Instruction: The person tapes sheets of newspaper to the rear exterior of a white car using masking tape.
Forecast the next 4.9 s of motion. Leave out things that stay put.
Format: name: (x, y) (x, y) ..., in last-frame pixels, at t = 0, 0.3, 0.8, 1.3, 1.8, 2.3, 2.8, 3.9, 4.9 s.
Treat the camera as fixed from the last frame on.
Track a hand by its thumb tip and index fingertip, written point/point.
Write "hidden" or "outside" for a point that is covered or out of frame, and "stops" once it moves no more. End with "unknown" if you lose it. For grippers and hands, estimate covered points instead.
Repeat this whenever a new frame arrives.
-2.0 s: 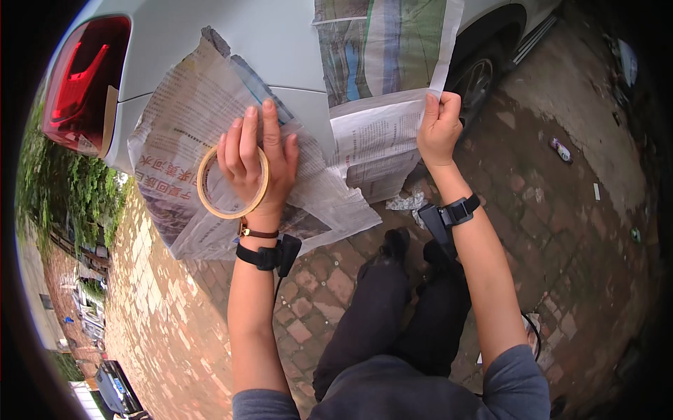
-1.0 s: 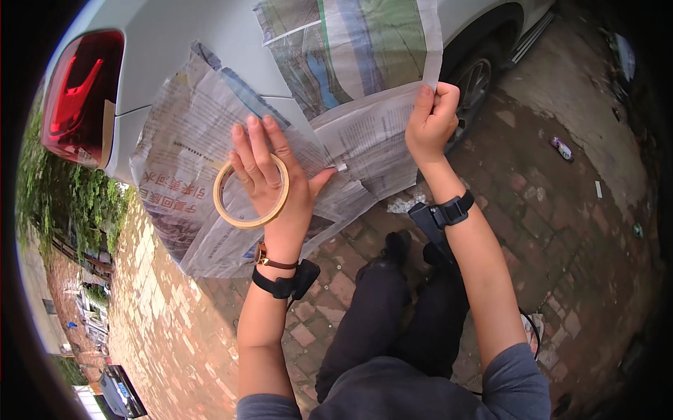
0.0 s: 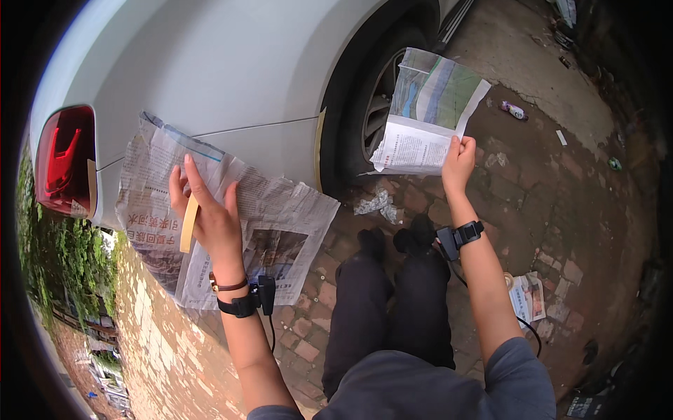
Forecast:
large newspaper sheet: (226, 220) (250, 220) (260, 224) (238, 246) (226, 262) (267, 213) (265, 244) (269, 221) (274, 225)
small torn newspaper piece with green picture: (426, 113) (485, 207) (484, 260) stops
roll of masking tape: (190, 220) (147, 231) (134, 239) (141, 233) (155, 230) (224, 221) (218, 213) (199, 171) (203, 171)
left hand: (235, 185)/(187, 156) (185, 173)/(121, 164) (168, 176)/(113, 178) (178, 177)/(115, 178) (188, 191)/(135, 180) (232, 195)/(218, 179) (242, 188)/(237, 173) (228, 189)/(222, 184) (220, 189)/(222, 179)
right hand: (455, 136)/(458, 141) (495, 230)/(497, 232) (471, 275)/(472, 276) (319, 180)/(330, 147) (210, 165)/(218, 150) (370, 152)/(358, 139) (281, 192)/(287, 182) (211, 190)/(208, 172) (234, 167)/(218, 161)

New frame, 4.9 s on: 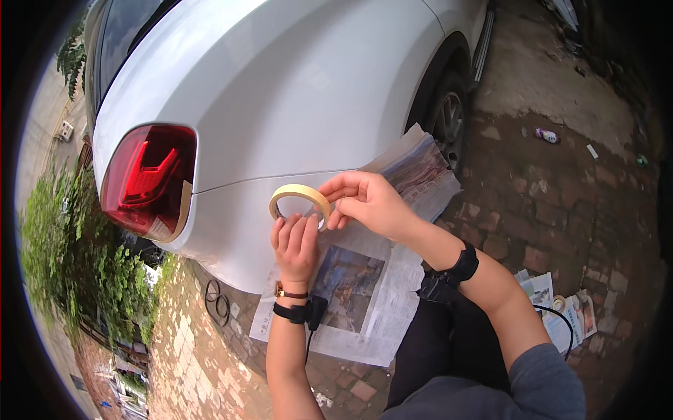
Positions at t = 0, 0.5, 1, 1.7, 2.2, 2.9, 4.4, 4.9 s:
large newspaper sheet: (363, 257) (362, 255) (364, 251) (360, 240) (365, 208) (368, 207) (333, 264) (335, 258)
roll of masking tape: (300, 208) (293, 209) (295, 207) (301, 208) (301, 222) (298, 219) (247, 309) (240, 305)
left hand: (310, 226)/(314, 216) (310, 226)/(314, 216) (310, 228)/(314, 217) (316, 227)/(318, 219) (328, 238)/(313, 243) (321, 236)/(312, 237) (266, 316)/(264, 324) (257, 308)/(258, 320)
right hand: (336, 203)/(320, 198) (326, 198)/(329, 194) (329, 196)/(331, 191) (337, 199)/(345, 192) (374, 114)/(382, 120) (402, 83)/(409, 90) (311, 208)/(337, 151) (294, 275)/(279, 242)

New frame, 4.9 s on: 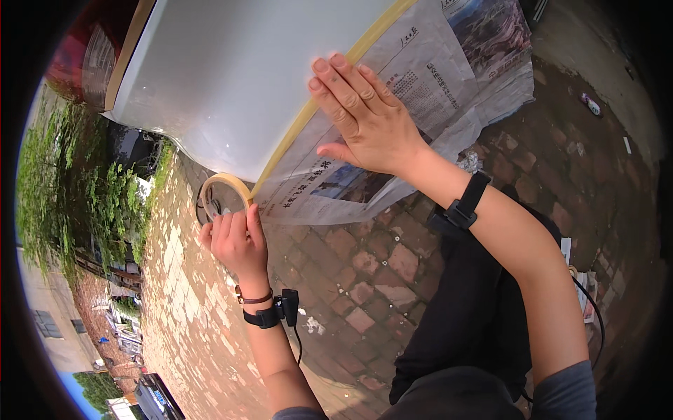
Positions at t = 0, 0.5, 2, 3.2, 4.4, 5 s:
large newspaper sheet: (394, 126) (372, 145) (350, 159) (319, 191) (365, 185) (364, 176)
roll of masking tape: (226, 199) (236, 236) (228, 201) (230, 235) (245, 275) (244, 254)
left hand: (251, 204)/(250, 223) (256, 240)/(254, 258) (241, 188)/(250, 212) (244, 227)/(249, 243) (247, 278)/(256, 271) (252, 245)/(242, 229)
right hand: (317, 151)/(307, 80) (322, 160)/(298, 107) (329, 181)/(286, 176) (254, 206)/(240, 200) (257, 210)/(267, 206) (235, 231)/(210, 176)

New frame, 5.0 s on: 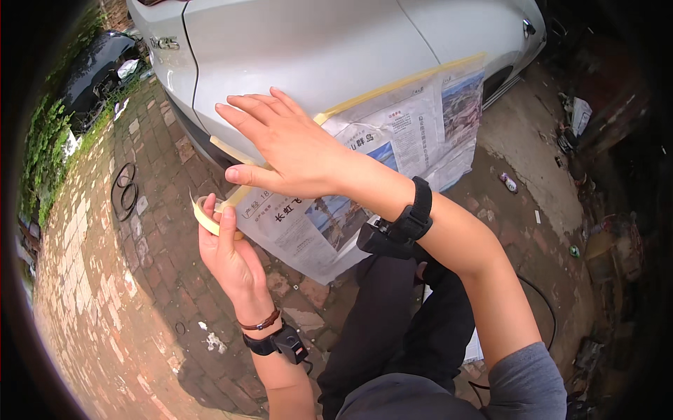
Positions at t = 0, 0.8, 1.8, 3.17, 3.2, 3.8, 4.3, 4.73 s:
large newspaper sheet: (363, 168) (452, 209) (270, 280) (290, 214) (289, 215) (292, 217) (294, 208) (282, 207)
roll of masking tape: (211, 217) (335, 338) (159, 232) (190, 140) (191, 140) (201, 134) (174, 190) (198, 154)
left hand: (229, 207)/(214, 194) (386, 356)/(355, 348) (164, 232)/(163, 228) (190, 136)/(190, 137) (192, 135)/(191, 135) (204, 132)/(202, 132) (163, 170)/(168, 165) (214, 146)/(208, 141)
right hand: (238, 179)/(230, 120) (474, 77)/(472, 77) (343, 261)/(348, 257) (380, 241)/(380, 238) (381, 239)/(381, 236) (389, 226)/(390, 225) stops

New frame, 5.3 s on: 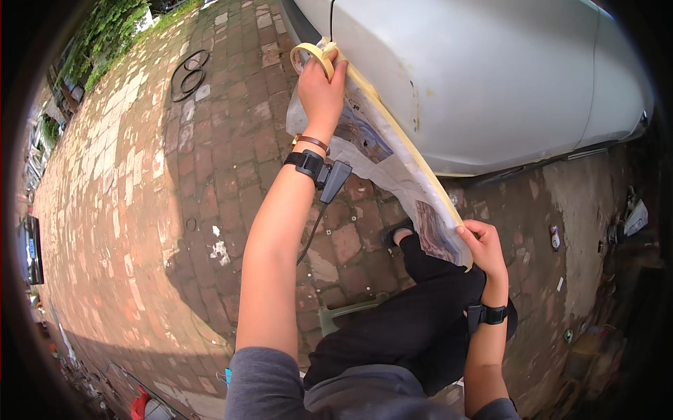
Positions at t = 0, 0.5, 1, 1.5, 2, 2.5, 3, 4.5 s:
large newspaper sheet: (379, 152) (359, 140) (349, 140) (339, 139) (334, 139) (334, 140) (327, 134) (309, 130)
roll of masking tape: (311, 62) (334, 83) (337, 86) (336, 86) (337, 87) (334, 88) (335, 87) (361, 176)
left hand: (343, 62)/(334, 52) (367, 90)/(348, 64) (373, 101)/(347, 65) (374, 110)/(349, 64) (375, 119)/(349, 66) (371, 119)/(346, 66) (373, 121)/(349, 70) (370, 177)/(392, 164)
right hand: (457, 230)/(454, 230) (427, 231)/(423, 233) (400, 208)/(396, 211) (393, 187)/(392, 190) (382, 187)/(381, 190) (391, 188)/(390, 189) (393, 178)/(392, 181) (396, 183)/(394, 186)

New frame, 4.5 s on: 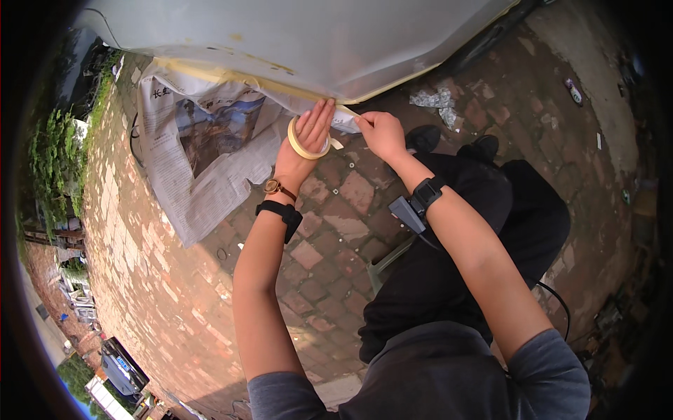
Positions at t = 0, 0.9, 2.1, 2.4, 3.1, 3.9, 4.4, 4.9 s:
large newspaper sheet: (231, 131) (232, 129) (229, 130) (229, 129) (230, 125) (238, 126) (241, 126) (247, 129)
roll of masking tape: (309, 139) (313, 140) (310, 137) (316, 138) (328, 136) (337, 141) (341, 143) (345, 141)
left hand: (320, 132)/(333, 106) (327, 141)/(336, 107) (327, 141)/(337, 109) (331, 136)/(338, 108) (344, 135)/(344, 103) (353, 139)/(350, 106) (359, 138)/(356, 105) (359, 137)/(353, 103)
right hand: (356, 119)/(357, 123) (363, 116)/(366, 119) (345, 104)/(349, 107) (343, 112)/(347, 109) (362, 104)/(366, 107) (379, 111)/(390, 112) (380, 100)/(389, 103) (399, 98)/(402, 97)

